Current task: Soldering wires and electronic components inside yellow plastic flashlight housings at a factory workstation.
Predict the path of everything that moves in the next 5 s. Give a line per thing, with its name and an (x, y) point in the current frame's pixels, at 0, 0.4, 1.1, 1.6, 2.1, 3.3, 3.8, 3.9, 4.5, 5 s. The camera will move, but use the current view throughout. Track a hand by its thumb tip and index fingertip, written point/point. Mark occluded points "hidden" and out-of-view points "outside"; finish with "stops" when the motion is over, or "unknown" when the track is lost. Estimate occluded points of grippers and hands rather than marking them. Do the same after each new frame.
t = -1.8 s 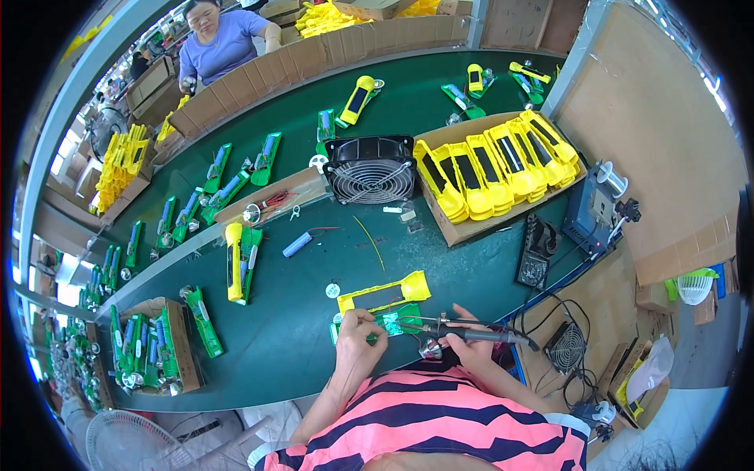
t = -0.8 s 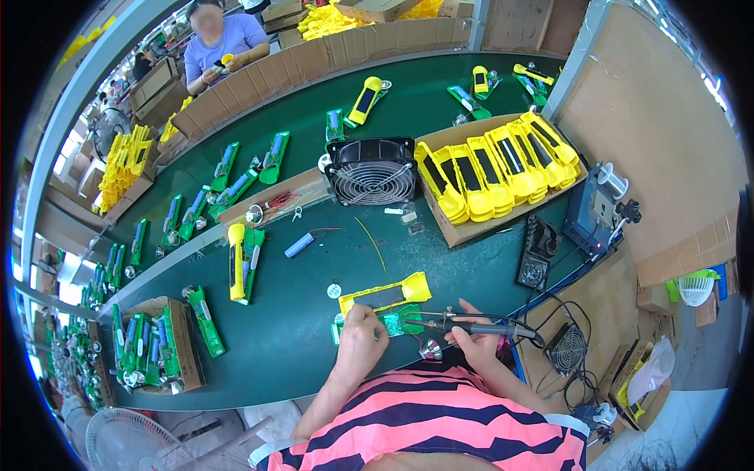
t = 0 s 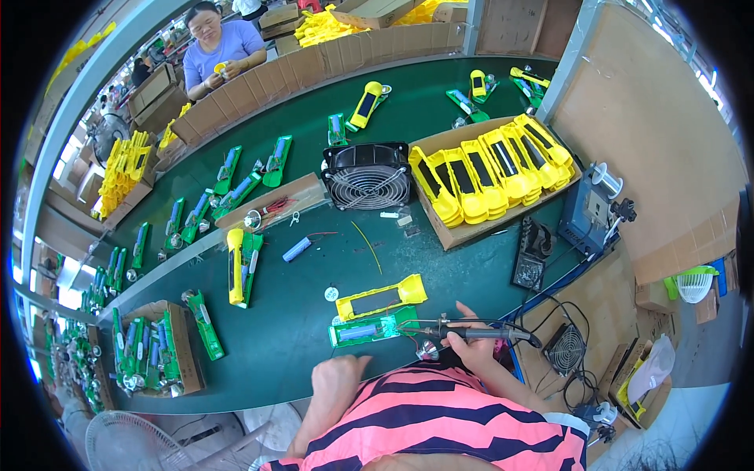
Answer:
soldering iron: (475, 333) (472, 329) (469, 323) (472, 321) (486, 320) (555, 206) (540, 185) (537, 187) (537, 271) (462, 317)
yellow flashlight housing half: (381, 299) (381, 299) (381, 299) (381, 299) (381, 299) (272, 113) (291, 114) stops
green flashlight housing half with battery: (373, 327) (373, 327) (374, 326) (374, 326) (379, 325) (284, 118) (296, 125) stops
yellow flashlight housing half: hidden hidden hidden hidden hidden hidden hidden hidden (478, 255) (411, 297)
green flashlight housing half with battery: (277, 161) (277, 161) (277, 161) (277, 161) (277, 161) (277, 161) (294, 239) (297, 251) (315, 309) (364, 339)
left hand: (360, 368)/(349, 364) (367, 346)/(374, 333) (377, 346)/(384, 339) (377, 345)/(383, 337) (354, 317)/(354, 307) (280, 145)/(266, 136) (317, 147)/(306, 135) (318, 148)/(306, 131) (288, 309)/(277, 297) (389, 352)/(390, 341)
right hand: (447, 333)/(446, 327) (442, 333)/(443, 326) (440, 332)/(440, 323) (447, 327)/(447, 316) (463, 319)/(462, 312) (532, 211)/(550, 185) (533, 195)/(536, 168) (537, 195)/(538, 169) (521, 266)/(524, 251) (450, 315)/(455, 301)

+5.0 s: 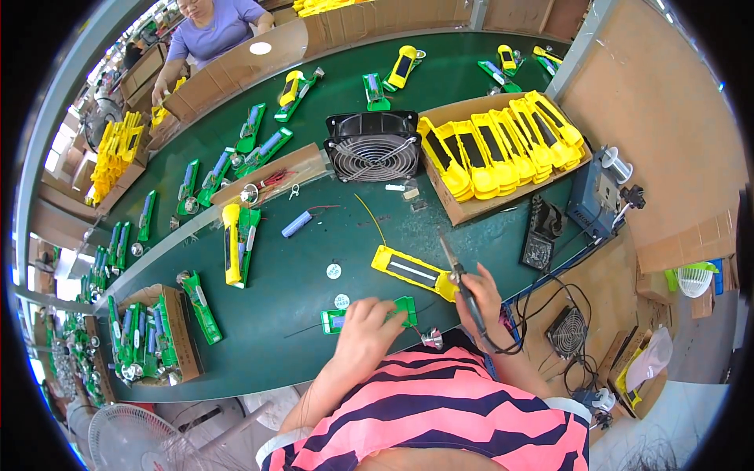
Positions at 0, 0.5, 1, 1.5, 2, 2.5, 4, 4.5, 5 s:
soldering iron: (467, 294) (450, 299) (450, 297) (442, 284) (450, 287) (446, 297) (462, 276) (455, 279) (460, 289)
yellow flashlight housing half: (416, 272) (409, 268) (390, 296) (387, 294) (390, 295) (393, 294) (369, 295) stops
left hand: (394, 329)/(395, 317) (377, 305)/(373, 302) (353, 296)/(354, 294) (348, 297)/(354, 294) (348, 298)/(352, 295) (346, 294)/(349, 295) (375, 300)/(376, 299) stops
right hand: (454, 292)/(460, 278) (443, 299)/(444, 286) (429, 302)/(429, 290) (415, 289)/(415, 283) (424, 292)/(422, 284) (432, 312)/(442, 284) (440, 288)/(439, 277) (428, 293)/(427, 282) (437, 298)/(435, 288)

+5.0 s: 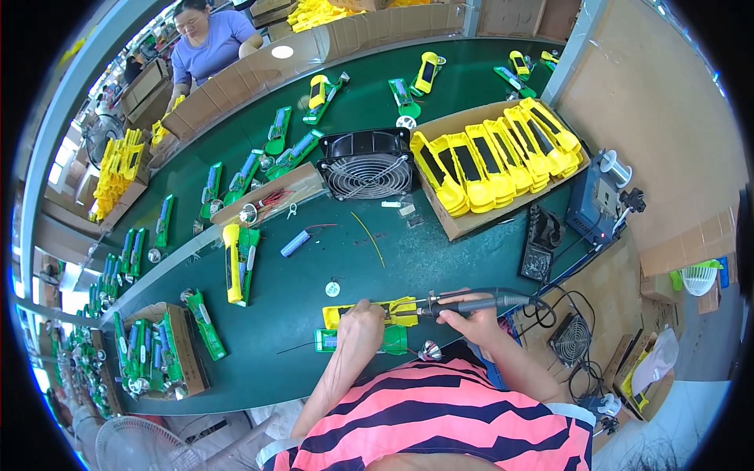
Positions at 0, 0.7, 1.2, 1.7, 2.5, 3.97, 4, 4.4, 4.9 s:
soldering iron: (462, 306) (407, 324) (408, 314) (450, 335) (462, 332) (466, 327) (466, 327) (463, 326) (469, 319)
green flashlight housing half with battery: (360, 340) (366, 342) (367, 333) (368, 328) stops
left hand: (378, 316)/(378, 316) (381, 317)/(378, 314) (358, 343)/(349, 338) (375, 340)/(374, 335) (374, 335)/(371, 333) (367, 348)/(375, 337) (369, 348)/(376, 337) (372, 343)/(378, 337) (372, 341)/(378, 335)
right hand: (439, 316)/(437, 305) (402, 355)/(400, 308) (409, 343)/(403, 297) (424, 341)/(427, 323) (433, 333)/(436, 326) (438, 331)/(439, 325) (438, 330)/(439, 325) (434, 330)/(435, 325) (441, 322)/(441, 314)

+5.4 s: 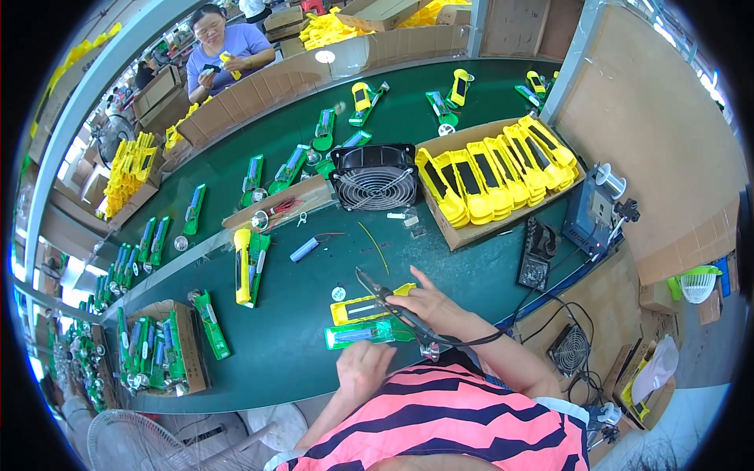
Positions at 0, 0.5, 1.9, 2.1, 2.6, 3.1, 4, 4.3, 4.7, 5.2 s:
soldering iron: (406, 316) (404, 336) (425, 324) (424, 324) (430, 324) (426, 324) (431, 322) (438, 322) (459, 316) (513, 318)
green flashlight housing half with battery: (369, 333) (346, 302) (344, 302) (344, 302) (344, 302) (344, 302) (344, 302) (344, 302) (344, 302) (364, 314)
left hand: (390, 353)/(385, 350) (367, 343)/(349, 333) (344, 330)/(339, 338) (345, 328)/(339, 336) (339, 332)/(337, 330) (346, 332)/(344, 335) (348, 333)/(345, 335) (348, 333)/(345, 335) (336, 327)/(338, 308) (343, 307)/(379, 279)
right hand: (404, 315)/(388, 298) (399, 343)/(392, 318) (399, 326)/(398, 320) (398, 328)/(397, 318) (403, 326)/(403, 314) (401, 327)/(400, 318) (404, 324)/(403, 317) (410, 324)/(408, 314) (431, 316)/(432, 303) (490, 311)/(501, 295)

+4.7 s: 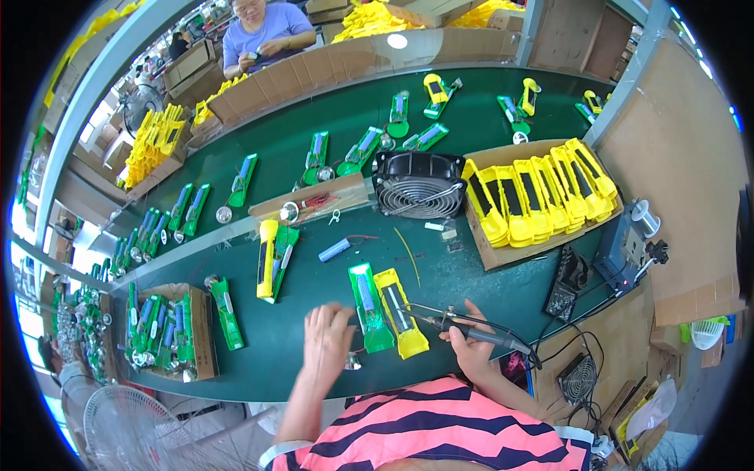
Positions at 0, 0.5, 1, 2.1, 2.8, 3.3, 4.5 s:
soldering iron: (476, 333) (526, 342) (534, 328) (543, 342) (524, 218) (529, 315) (455, 325)
yellow flashlight housing half: (399, 312) (405, 317) (388, 305) (401, 90) stops
green flashlight housing half with battery: (370, 307) (379, 318) (371, 314) (406, 99) stops
yellow flashlight housing half: hidden hidden hidden hidden hidden (472, 286) (401, 327)
green flashlight housing half with battery: (398, 113) (398, 113) (398, 113) (415, 103) (374, 342) (380, 360) (380, 360)
left hand: (349, 329)/(355, 310) (357, 307)/(399, 284) (343, 307)/(348, 284) (406, 121)/(417, 110) (397, 342)/(400, 325) (393, 323)/(397, 312) (371, 324)/(376, 325)
right hand: (448, 330)/(451, 317) (505, 331)/(518, 317) (517, 319)/(526, 309) (525, 329)/(542, 316) (523, 211)/(529, 192) (510, 296)/(517, 280) (434, 326)/(432, 322)

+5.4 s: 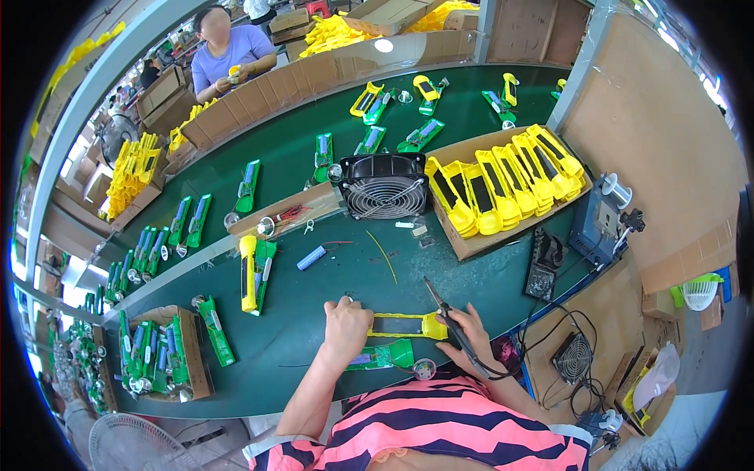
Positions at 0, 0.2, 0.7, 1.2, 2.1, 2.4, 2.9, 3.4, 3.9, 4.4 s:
soldering iron: (456, 330) (455, 328) (455, 327) (459, 334) (457, 303) (469, 308) (417, 339) (430, 323) (478, 337) (470, 335)
yellow flashlight housing half: (401, 325) (399, 326) (400, 324) (380, 326) (379, 325) (379, 325) (376, 325) (379, 314) stops
green flashlight housing half with battery: (375, 357) (375, 357) (375, 357) (375, 357) (375, 357) (375, 357) (375, 354) (381, 340) stops
left hand: (362, 324)/(364, 326) (361, 324)/(364, 321) (393, 347)/(397, 340) (385, 332)/(387, 331) (386, 330)/(385, 330) (384, 331)/(385, 331) (384, 332)/(384, 330) (385, 342)/(384, 335) (384, 348)/(381, 344) (382, 349)/(379, 347)
right hand: (439, 345)/(450, 314) (439, 342)/(449, 313) (437, 337)/(446, 308) (438, 334)/(440, 316) (435, 313)/(435, 308) (446, 318)/(446, 310) (410, 366)/(411, 323) (417, 348)/(419, 311) (449, 344)/(448, 334) (443, 340)/(445, 329)

